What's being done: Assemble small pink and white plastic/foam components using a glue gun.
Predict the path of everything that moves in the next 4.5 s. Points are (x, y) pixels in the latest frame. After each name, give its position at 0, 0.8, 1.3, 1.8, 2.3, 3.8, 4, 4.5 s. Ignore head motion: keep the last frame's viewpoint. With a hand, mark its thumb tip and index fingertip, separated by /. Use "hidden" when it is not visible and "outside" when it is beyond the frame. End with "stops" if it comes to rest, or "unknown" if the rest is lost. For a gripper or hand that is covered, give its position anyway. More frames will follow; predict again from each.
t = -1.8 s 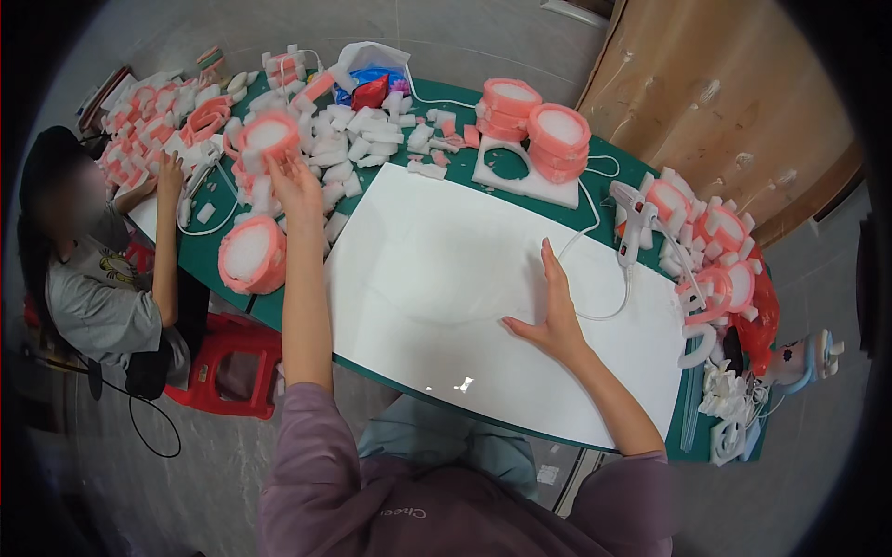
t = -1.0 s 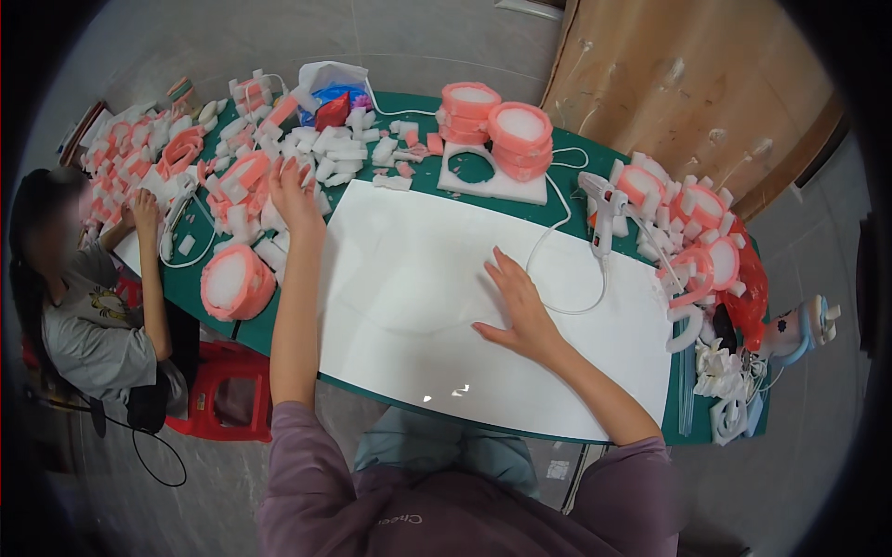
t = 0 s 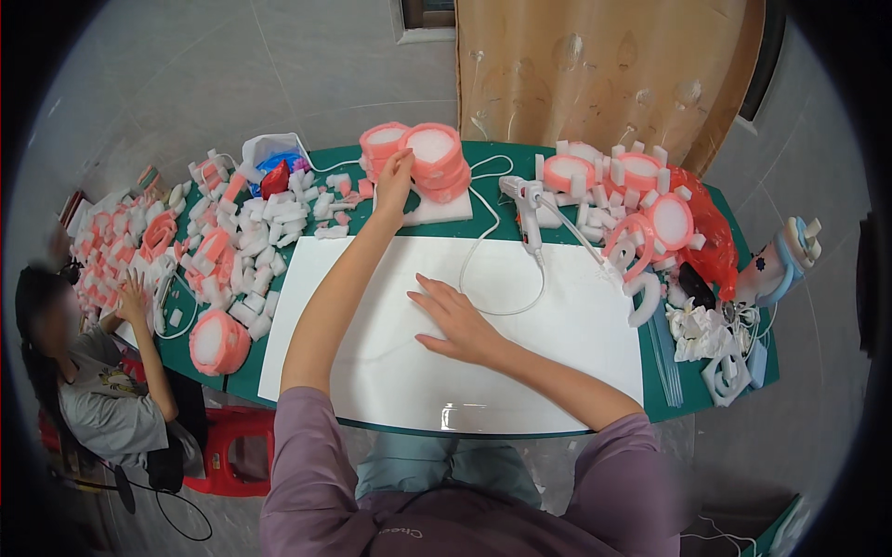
pink foam ring with white centre: (431, 148) (411, 158) (421, 162) (367, 177) (343, 232) hidden (350, 233) (350, 229)
left hand: (410, 155)/(411, 150) (401, 166)/(386, 158) (409, 169)/(396, 161) (343, 177)/(348, 168) (328, 237)/(333, 226) unknown
right hand: (423, 338)/(414, 294) (423, 337)/(414, 293) (423, 336)/(413, 295) (430, 321)/(425, 282) (445, 182)/(479, 166) (458, 160)/(488, 157) (449, 157)/(482, 164) (491, 247)/(504, 236)

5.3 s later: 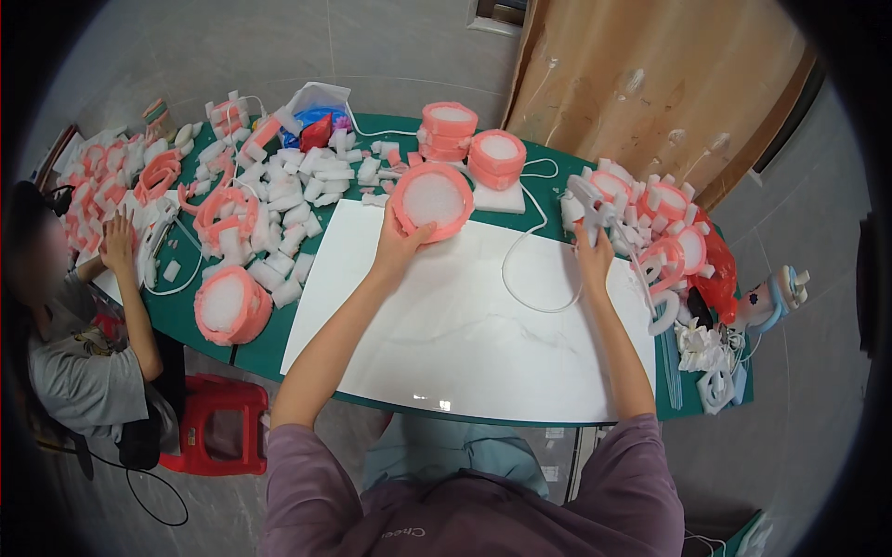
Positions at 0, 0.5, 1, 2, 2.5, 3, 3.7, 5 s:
pink foam ring with white centre: (432, 202) (466, 238) (473, 256) (460, 221) (437, 229) (438, 233) (439, 231) (414, 207)
white hot glue gun: (592, 209) (562, 235) (541, 239) (552, 234) (527, 253) (523, 257) (525, 255) (517, 252)
left hand: (436, 227)/(413, 190) (461, 268)/(459, 246) (464, 289)/(458, 271) (436, 244)/(423, 201) (437, 241)/(427, 208) (443, 250)/(436, 223) (438, 245)/(435, 218) (419, 225)/(409, 198)
right hand: (579, 227)/(582, 224) (518, 267)/(536, 241) (500, 277)/(516, 249) (518, 259)/(525, 245) (506, 275)/(503, 264) (504, 280)/(501, 274) (504, 281)/(509, 278) (505, 279)/(503, 266)

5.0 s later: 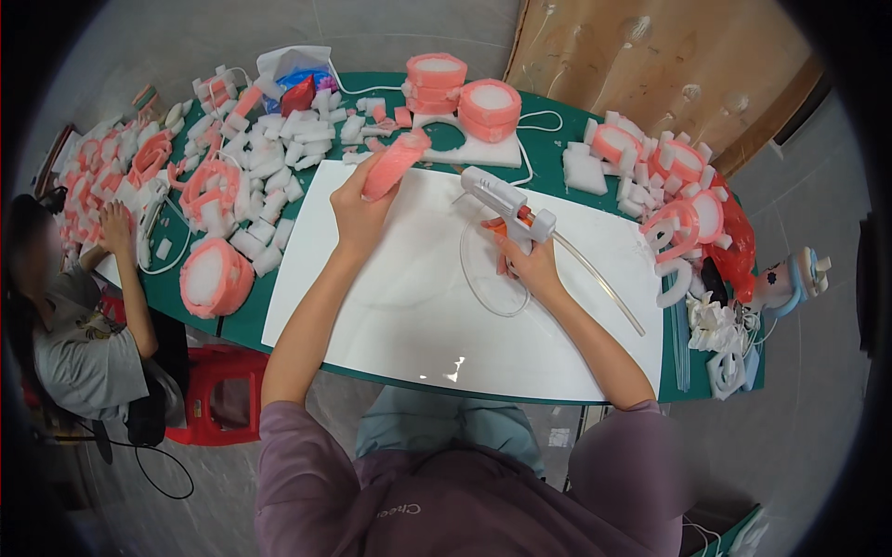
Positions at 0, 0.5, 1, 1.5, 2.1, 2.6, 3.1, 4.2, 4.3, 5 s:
pink foam ring with white centre: (394, 164) (398, 167) (415, 170) (410, 168) (409, 162) (402, 159) (432, 191) (432, 204) stops
white hot glue gun: (509, 210) (587, 160) (585, 161) (575, 161) stops
small white foam block: (266, 260) (266, 260) (266, 260) (266, 260) (264, 248) (350, 214) (487, 204) (471, 212) stops
left hand: (400, 183)/(387, 155) (401, 178)/(382, 160) (415, 180)/(398, 165) (415, 175)/(399, 166) (412, 169)/(398, 165) (405, 174)/(394, 153) (417, 207)/(426, 180) (416, 222)/(434, 195) stops
right hand: (497, 240)/(496, 225) (571, 170)/(576, 170) (571, 178)/(590, 174) (357, 284)/(346, 256) (279, 258)/(258, 240) (361, 229)/(360, 196) (486, 217)/(499, 192) (471, 227)/(478, 204) stops

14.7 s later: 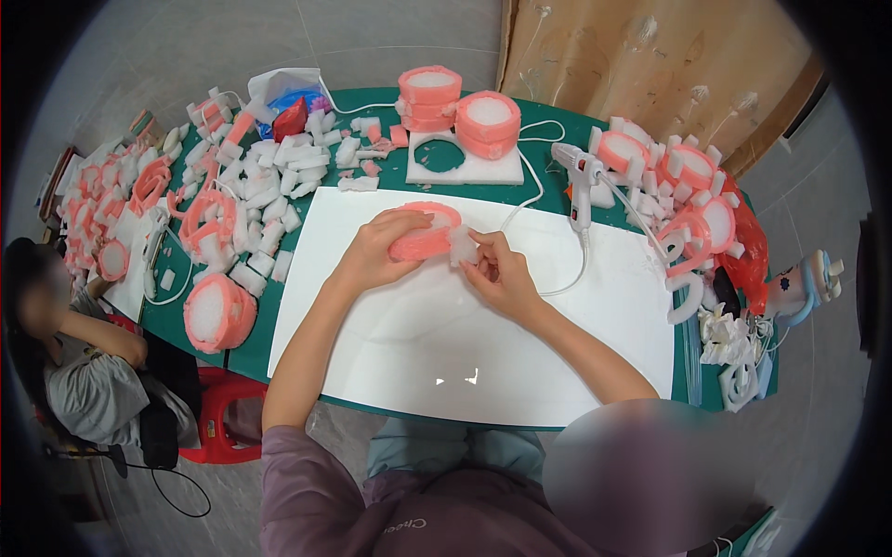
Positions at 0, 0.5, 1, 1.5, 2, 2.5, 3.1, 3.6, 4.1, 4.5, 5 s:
left hand: (418, 258)/(426, 223) (413, 257)/(426, 223) (411, 255)/(426, 222) (405, 252)/(427, 224) (396, 246)/(429, 219) (393, 246)/(430, 212) (394, 249)/(430, 214) (394, 247)/(431, 215) (401, 241)/(422, 198) (401, 226)/(399, 181) (399, 222)/(400, 195)
right hand: (464, 268)/(470, 235) (463, 268)/(469, 235) (464, 267)/(470, 234) (464, 268)/(472, 235) (465, 266)/(473, 233) (464, 265)/(474, 233) (465, 263)/(474, 232) (467, 264)/(475, 231) (468, 264)/(476, 231) (473, 257)/(485, 225) (473, 258)/(485, 225)

